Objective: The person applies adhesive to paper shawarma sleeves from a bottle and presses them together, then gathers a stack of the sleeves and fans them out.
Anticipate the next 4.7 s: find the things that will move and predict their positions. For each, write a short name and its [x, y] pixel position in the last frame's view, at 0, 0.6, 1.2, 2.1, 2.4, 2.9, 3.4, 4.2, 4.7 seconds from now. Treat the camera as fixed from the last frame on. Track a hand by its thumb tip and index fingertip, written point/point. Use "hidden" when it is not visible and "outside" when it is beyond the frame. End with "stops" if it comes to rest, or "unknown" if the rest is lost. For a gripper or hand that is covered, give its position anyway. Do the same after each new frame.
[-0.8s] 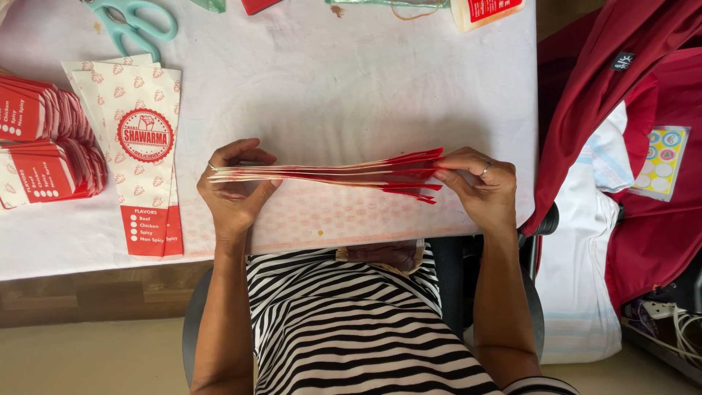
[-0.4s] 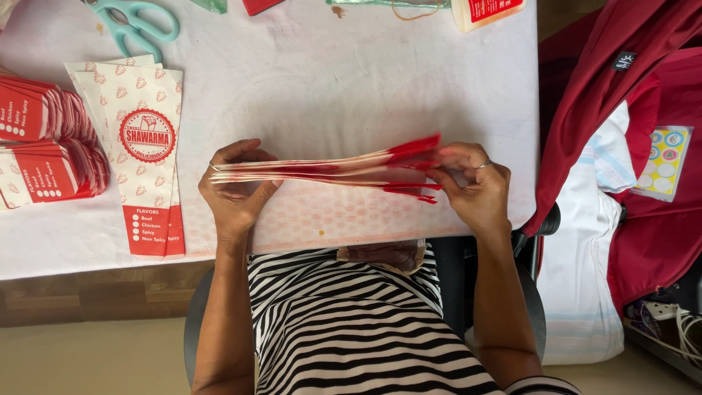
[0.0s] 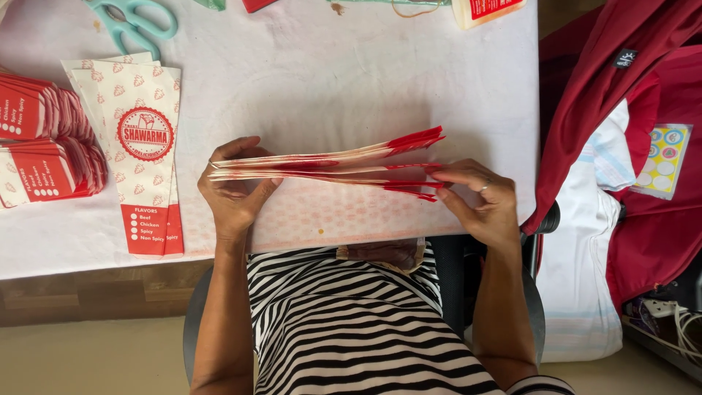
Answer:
right hand: [434, 188]/[435, 174] [427, 193]/[433, 161] [446, 173]/[451, 168] [429, 186]/[432, 171] [438, 167]/[442, 157] [433, 160]/[434, 153] [423, 197]/[441, 176] [411, 187]/[459, 123] [449, 182]/[457, 131]

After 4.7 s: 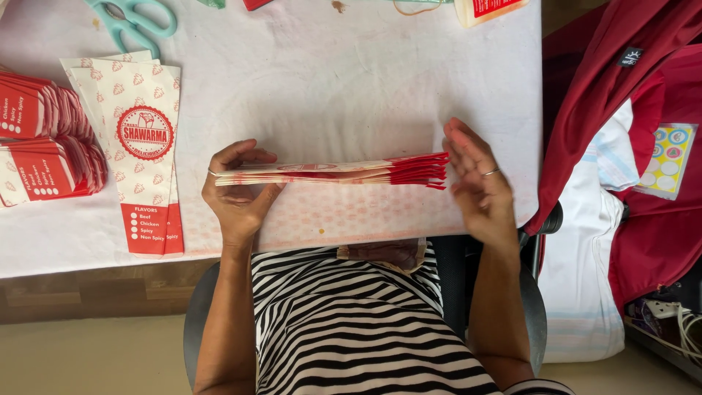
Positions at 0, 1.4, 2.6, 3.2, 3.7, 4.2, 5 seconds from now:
right hand: [451, 182]/[459, 130] [432, 157]/[446, 145] [461, 189]/[459, 158] [455, 176]/[465, 167] [438, 171]/[444, 168] [446, 187]/[438, 173] [415, 201]/[433, 154]

